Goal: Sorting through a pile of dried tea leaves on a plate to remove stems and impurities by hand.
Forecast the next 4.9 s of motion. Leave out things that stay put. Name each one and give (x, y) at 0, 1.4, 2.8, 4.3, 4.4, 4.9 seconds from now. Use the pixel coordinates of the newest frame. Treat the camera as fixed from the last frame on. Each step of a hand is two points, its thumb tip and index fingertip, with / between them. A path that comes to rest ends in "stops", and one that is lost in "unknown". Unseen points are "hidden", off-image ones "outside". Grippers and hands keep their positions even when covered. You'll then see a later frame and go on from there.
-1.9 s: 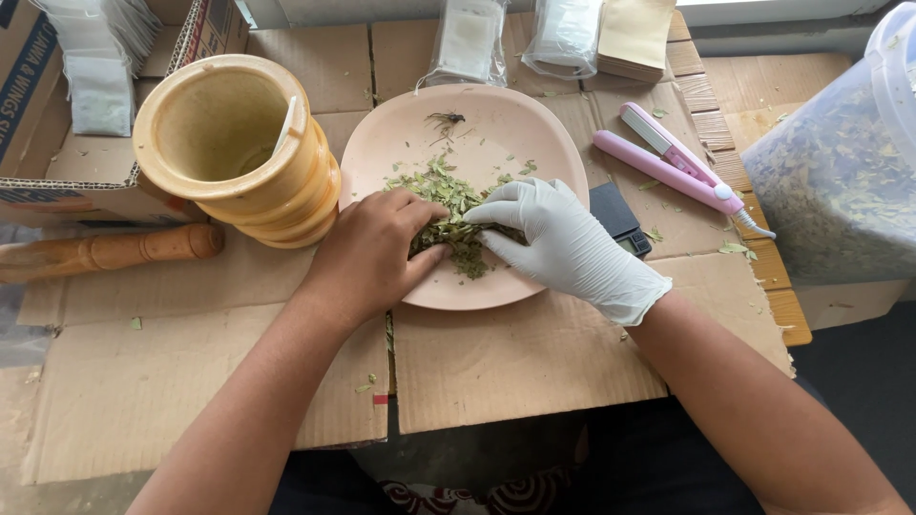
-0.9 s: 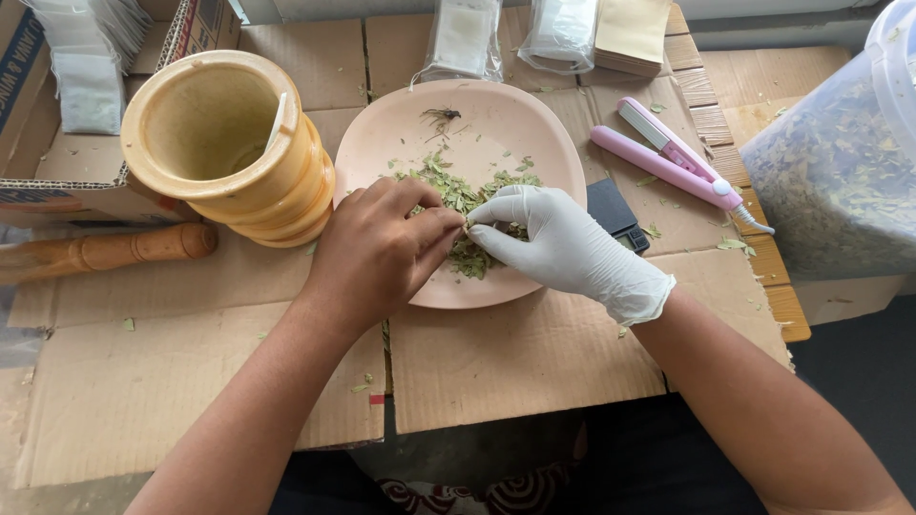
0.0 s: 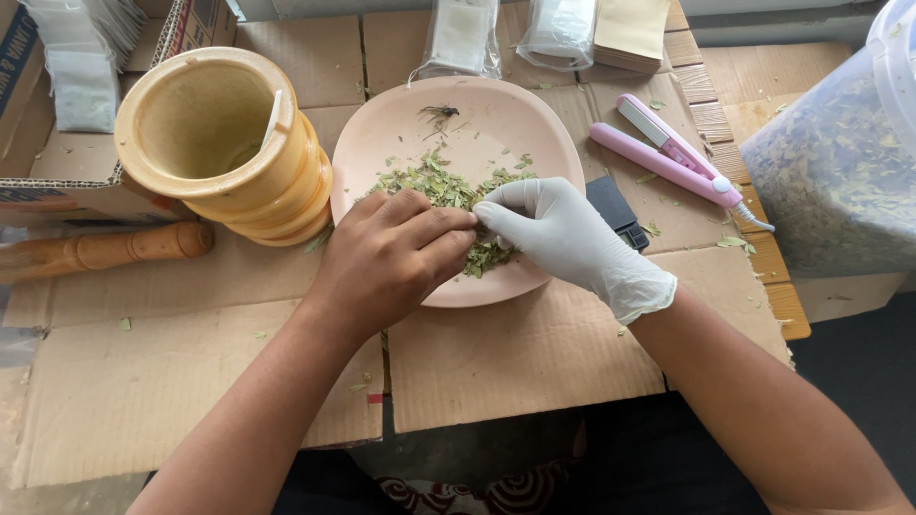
left hand: (472, 235)/(462, 241) (429, 212)/(429, 208) (450, 211)/(462, 208) (404, 246)/(422, 211) (410, 247)/(425, 214) (414, 218)/(419, 199)
right hand: (485, 215)/(472, 222) (477, 230)/(462, 221) (452, 220)/(451, 195) (543, 243)/(507, 196) (521, 231)/(494, 196) (487, 182)/(471, 164)

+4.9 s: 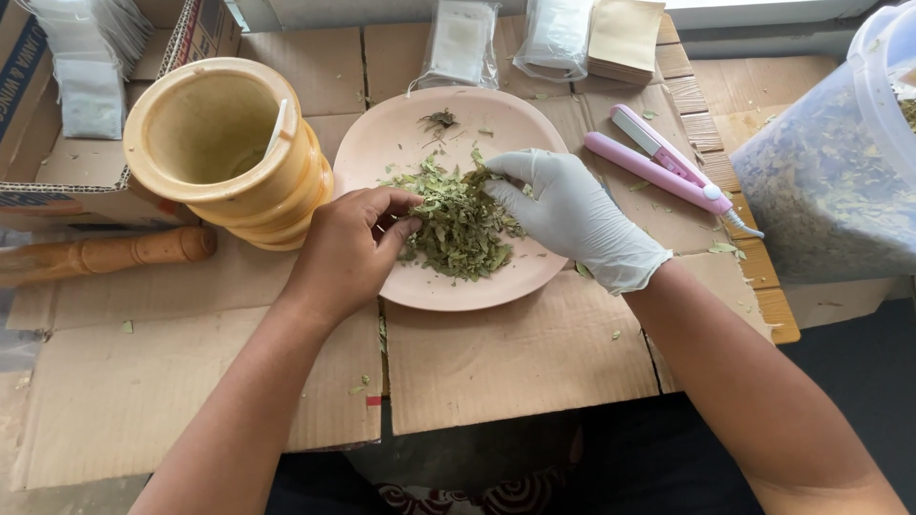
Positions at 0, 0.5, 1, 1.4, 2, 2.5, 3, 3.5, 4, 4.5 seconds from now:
left hand: (414, 224)/(419, 205) (412, 220)/(417, 201) (416, 219)/(413, 205) (417, 220)/(412, 209) (436, 232)/(427, 219) (431, 229)/(424, 217) stops
right hand: (486, 189)/(470, 171) (496, 195)/(473, 177) (498, 207)/(476, 175) (464, 219)/(452, 197) (453, 218)/(447, 218) (448, 223)/(448, 219) (450, 217)/(448, 220) (456, 216)/(451, 221) (448, 221)/(445, 224) (457, 216)/(455, 214)

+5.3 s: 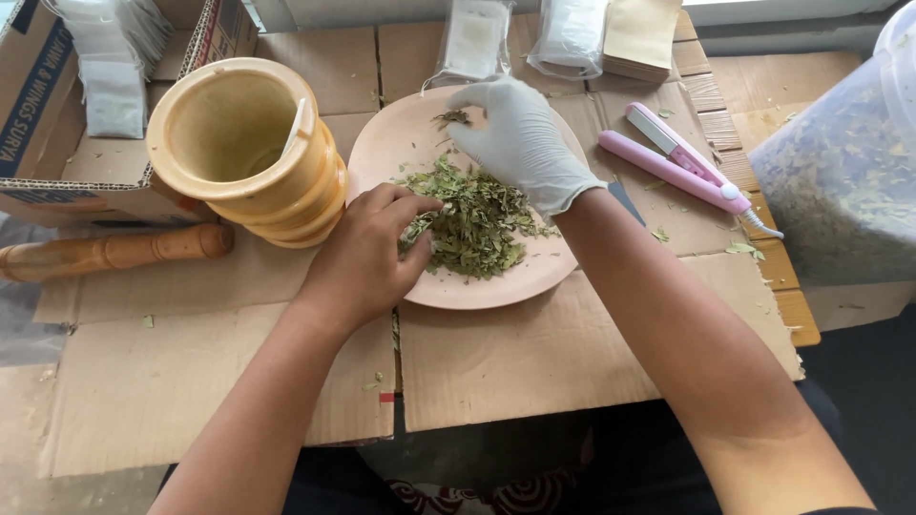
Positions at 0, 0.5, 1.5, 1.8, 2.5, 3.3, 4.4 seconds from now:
pile of dried green tea leaves: (467, 217) (465, 216) (466, 215) (466, 215) (447, 204) (440, 213) (453, 209)
left hand: (426, 237)/(440, 205) (457, 250)/(455, 204) (432, 211)/(434, 187) (421, 209)/(430, 183) (440, 247)/(432, 217) (405, 229)/(417, 204) (435, 247)/(429, 210)
right hand: (458, 126)/(445, 108) (485, 256)/(462, 198) (504, 201)/(492, 171) (507, 195)/(488, 170) (465, 226)/(454, 208) (479, 224)/(460, 214) (477, 171)/(488, 168)

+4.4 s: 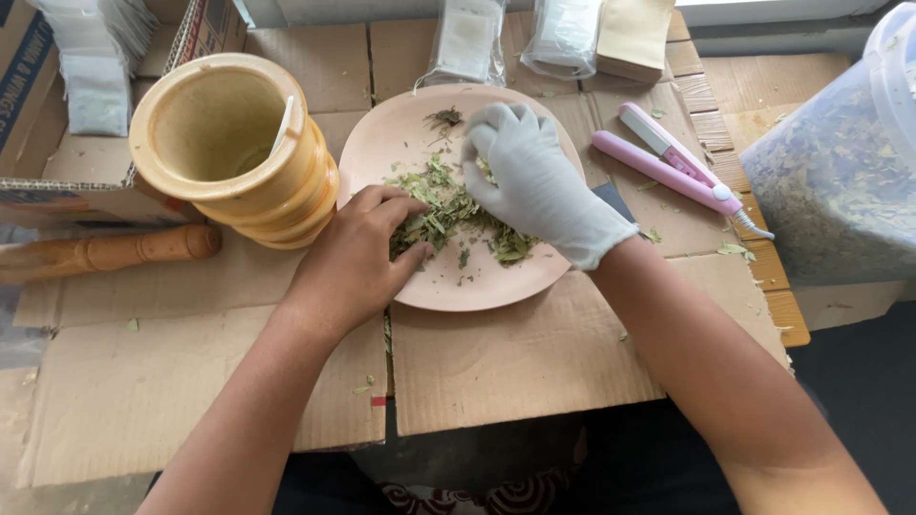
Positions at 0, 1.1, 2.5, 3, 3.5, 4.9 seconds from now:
left hand: (428, 246)/(423, 208) (419, 240)/(410, 202) (426, 200)/(426, 195) (417, 190)/(416, 190) (423, 218)/(414, 206) (399, 231)/(415, 209)
right hand: (471, 168)/(482, 165) (423, 170)/(435, 166) (459, 199)/(448, 194) (447, 194)/(445, 184) (454, 148)/(445, 150) (525, 195)/(488, 175)

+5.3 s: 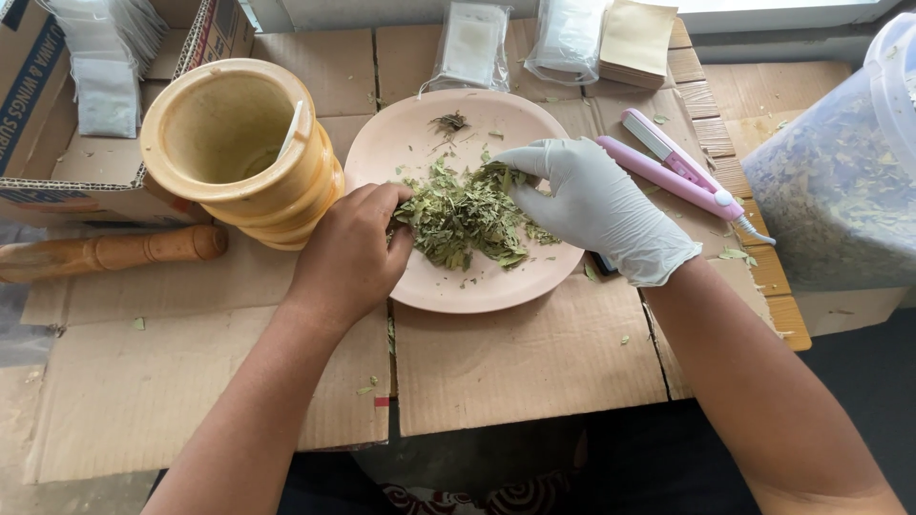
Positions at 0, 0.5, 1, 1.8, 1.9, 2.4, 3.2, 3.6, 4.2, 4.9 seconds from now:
left hand: (402, 227)/(411, 200) (432, 228)/(435, 196) (434, 250)/(439, 222) (419, 244)/(431, 228) (420, 245)/(434, 230) (413, 253)/(437, 225) (435, 243)/(430, 235) (447, 219)/(441, 211) (431, 205)/(428, 206) (430, 247)/(418, 204)
right hand: (515, 192)/(487, 176) (502, 197)/(496, 203) (497, 231)/(467, 188) (458, 224)/(455, 210) (458, 221)/(453, 214) (466, 212)/(460, 208) (458, 223)/(461, 216) (456, 223)/(450, 217) (452, 211)/(443, 197) (464, 119)/(459, 109)

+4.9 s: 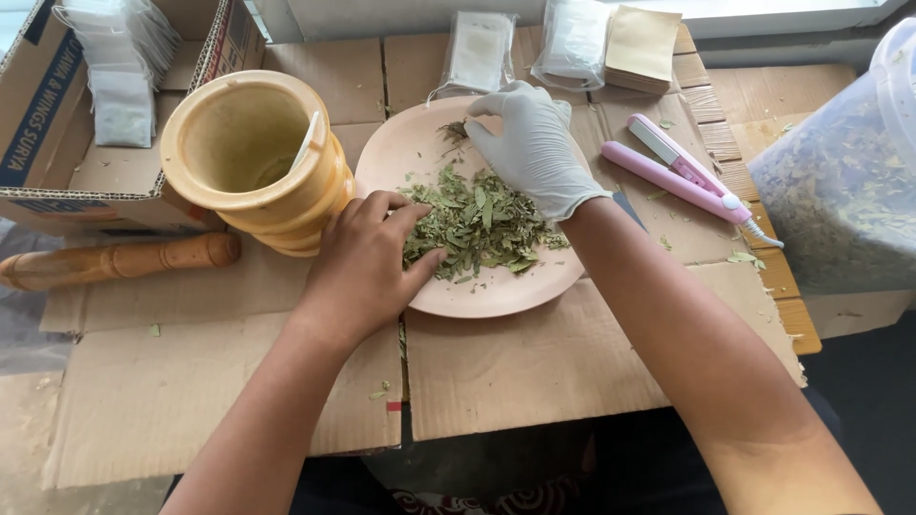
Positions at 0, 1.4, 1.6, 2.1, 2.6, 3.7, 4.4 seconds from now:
pile of dried green tea leaves: (475, 223) (453, 252) (472, 234) (471, 216) (465, 224) stops
left hand: (441, 253)/(428, 210) (412, 249)/(406, 222) (445, 259)/(428, 227) (432, 244)/(439, 214) (413, 221)/(416, 194) (426, 260)/(429, 236) (429, 226)/(421, 227)
right hand: (472, 127)/(467, 117) (482, 216)/(437, 231) (527, 222)/(487, 206) (500, 227)/(476, 193) (509, 200)/(494, 174) (474, 231)/(458, 221) (469, 225)/(458, 219)

